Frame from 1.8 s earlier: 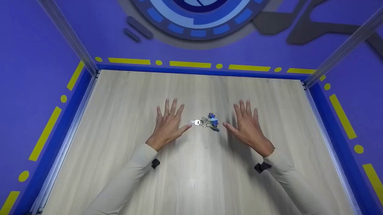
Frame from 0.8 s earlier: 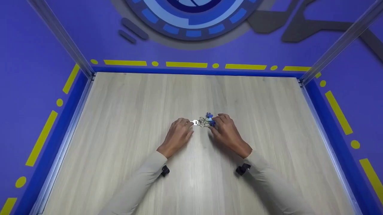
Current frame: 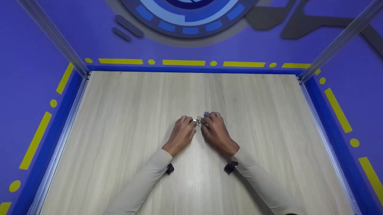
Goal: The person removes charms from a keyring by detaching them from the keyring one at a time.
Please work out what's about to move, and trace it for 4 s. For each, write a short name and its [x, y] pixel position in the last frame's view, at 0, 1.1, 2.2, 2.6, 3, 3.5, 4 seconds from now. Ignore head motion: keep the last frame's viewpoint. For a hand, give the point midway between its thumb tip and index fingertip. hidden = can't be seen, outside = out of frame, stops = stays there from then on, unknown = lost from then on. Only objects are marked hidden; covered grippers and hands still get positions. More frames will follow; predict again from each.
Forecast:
silver key and keyring with charms: [199, 121] [200, 122] [202, 123] [203, 129] [204, 129] stops
right hand: [205, 125] [204, 126] [206, 123] [207, 123] [210, 123] [212, 125] [213, 128]

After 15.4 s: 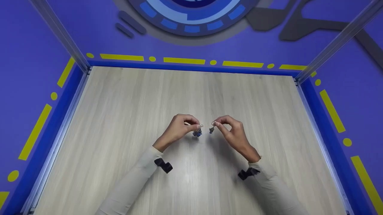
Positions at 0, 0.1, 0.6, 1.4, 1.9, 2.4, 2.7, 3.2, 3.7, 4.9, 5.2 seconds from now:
right hand: [217, 126] [218, 127] [217, 123] [212, 118] [208, 121] [202, 129] [201, 131] [205, 130] [206, 129] [207, 133] [208, 129]

